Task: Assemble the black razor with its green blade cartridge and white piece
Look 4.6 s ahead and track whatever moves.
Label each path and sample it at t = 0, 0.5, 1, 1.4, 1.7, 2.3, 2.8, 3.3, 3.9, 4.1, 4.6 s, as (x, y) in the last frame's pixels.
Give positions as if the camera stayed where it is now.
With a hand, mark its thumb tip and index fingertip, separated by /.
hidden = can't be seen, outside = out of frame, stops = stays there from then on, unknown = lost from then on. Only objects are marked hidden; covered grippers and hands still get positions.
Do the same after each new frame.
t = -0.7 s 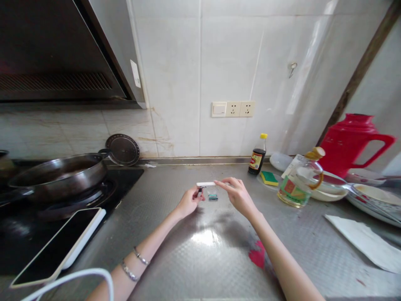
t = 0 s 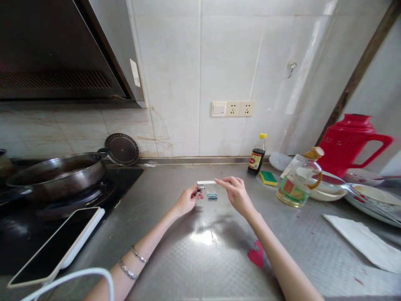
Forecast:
left hand: (200, 196)/(201, 194) (202, 198)/(203, 194) (203, 197)/(202, 192) (207, 200)/(205, 194) (208, 200)/(205, 194) (204, 199)/(203, 193) (204, 198)/(203, 193) (203, 197)/(202, 192) stops

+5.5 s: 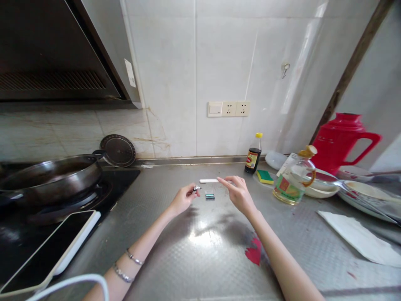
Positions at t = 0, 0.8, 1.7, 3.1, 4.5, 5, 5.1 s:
black and silver razor handle: (194, 191) (194, 192) (197, 203) (199, 206) stops
white toothbrush: (217, 181) (215, 182) (213, 182) (214, 188) stops
left hand: (197, 196)/(199, 195) (200, 196)/(199, 193) (201, 202)/(201, 201) (204, 205)/(204, 204) (206, 209)/(205, 207) stops
right hand: (230, 186)/(217, 179) (227, 188)/(215, 181) (224, 188)/(215, 180) (222, 192)/(214, 188) stops

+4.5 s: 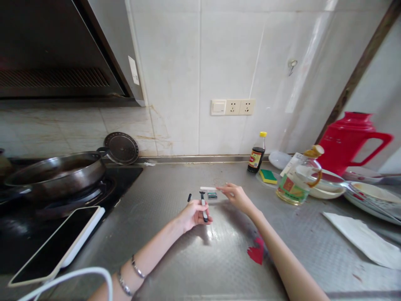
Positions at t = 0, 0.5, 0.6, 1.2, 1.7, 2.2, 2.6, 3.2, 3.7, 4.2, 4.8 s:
black and silver razor handle: (204, 207) (204, 207) (204, 207) (204, 206) (204, 206) (205, 207) (202, 197) (198, 196) (198, 196) (198, 196) (197, 199)
white toothbrush: (216, 189) (215, 189) (216, 189) (217, 189) (217, 188) (218, 188) (223, 180) (219, 187) (221, 189) (220, 189) (217, 191)
left hand: (208, 207)/(208, 206) (208, 207)/(207, 205) (208, 207)/(207, 205) (209, 206)/(207, 203) (210, 206)/(208, 204) (211, 208)/(208, 204) (207, 199)/(206, 196) (203, 199)/(204, 198) (203, 200)/(203, 198) stops
right hand: (223, 191)/(216, 188) (223, 192)/(216, 189) (223, 192)/(217, 188) (223, 191)/(217, 188) (223, 191)/(217, 187) (224, 190)/(218, 187) (228, 183)/(222, 178) (225, 189)/(219, 186) (226, 191)/(219, 187) (224, 191)/(218, 188) (222, 192)/(216, 189)

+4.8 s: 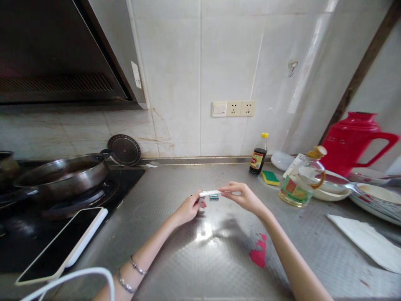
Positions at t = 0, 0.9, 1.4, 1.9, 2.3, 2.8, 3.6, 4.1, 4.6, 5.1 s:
black and silver razor handle: (199, 201) (204, 205) (205, 207) (204, 207) (202, 203) (202, 205) (204, 207) stops
white toothbrush: (218, 192) (220, 202) (220, 208) (212, 218) (221, 210) (218, 208) (216, 209) (216, 209) (214, 209) (214, 213)
left hand: (203, 203)/(204, 202) (213, 208)/(208, 200) (213, 211)/(211, 203) (212, 209)/(210, 203) (205, 195)/(208, 205) (205, 195)/(207, 207) (208, 199)/(207, 207) (206, 200)/(206, 208) (207, 201)/(206, 206) (209, 203)/(208, 209)
right hand: (223, 193)/(217, 190) (220, 205)/(216, 208) (218, 212)/(215, 219) (214, 216)/(212, 228) (223, 211)/(220, 219) (217, 215)/(213, 222) (215, 212)/(211, 219) (213, 215)/(210, 220) stops

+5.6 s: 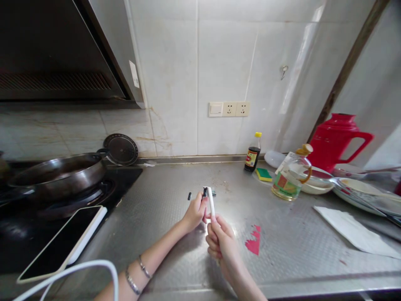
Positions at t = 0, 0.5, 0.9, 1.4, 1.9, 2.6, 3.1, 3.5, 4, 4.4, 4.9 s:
black and silver razor handle: (204, 202) (203, 200) (202, 200) (202, 200) (202, 199) (202, 198) (202, 198) (197, 195) (197, 192) (198, 192) (200, 194)
white toothbrush: (212, 212) (213, 206) (212, 207) (213, 200) (211, 203) (212, 198) (208, 203) (213, 202) (217, 195) (215, 199) (208, 207)
left hand: (208, 198)/(207, 203) (207, 196)/(206, 202) (207, 196)/(205, 202) (206, 195)/(204, 201) (207, 195)/(205, 200) (205, 195)/(204, 200) (205, 195)/(203, 200) (201, 191)/(202, 196) (201, 192)/(203, 193) (201, 193)/(205, 193) (202, 196)/(207, 194)
right hand: (212, 214)/(211, 221) (212, 208)/(210, 215) (211, 208)/(208, 215) (210, 205)/(209, 212) (211, 204)/(208, 210) (210, 202)/(208, 209) (207, 205)/(207, 214) (212, 205)/(206, 207) (222, 205)/(217, 194) (219, 212)/(213, 199) (217, 214)/(211, 201)

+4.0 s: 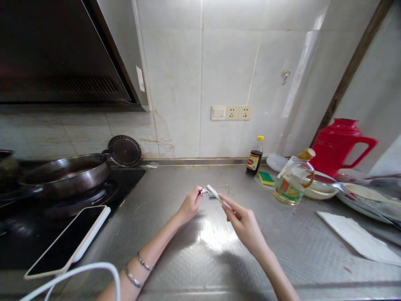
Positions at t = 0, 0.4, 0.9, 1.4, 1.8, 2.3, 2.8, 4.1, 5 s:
black and silver razor handle: (200, 195) (201, 195) (203, 196) (203, 197) (203, 197) (204, 194) (201, 195) (201, 201) (203, 204)
white toothbrush: (220, 198) (218, 201) (211, 209) (220, 200) (218, 201) (213, 207) (215, 204) (215, 184) (214, 188)
right hand: (224, 208)/(220, 196) (222, 214)/(216, 202) (220, 217)/(214, 204) (224, 214)/(218, 201) (223, 213)/(217, 201) (223, 214)/(216, 202) (222, 215)/(216, 203) (220, 187)/(214, 185) (218, 190)/(212, 188)

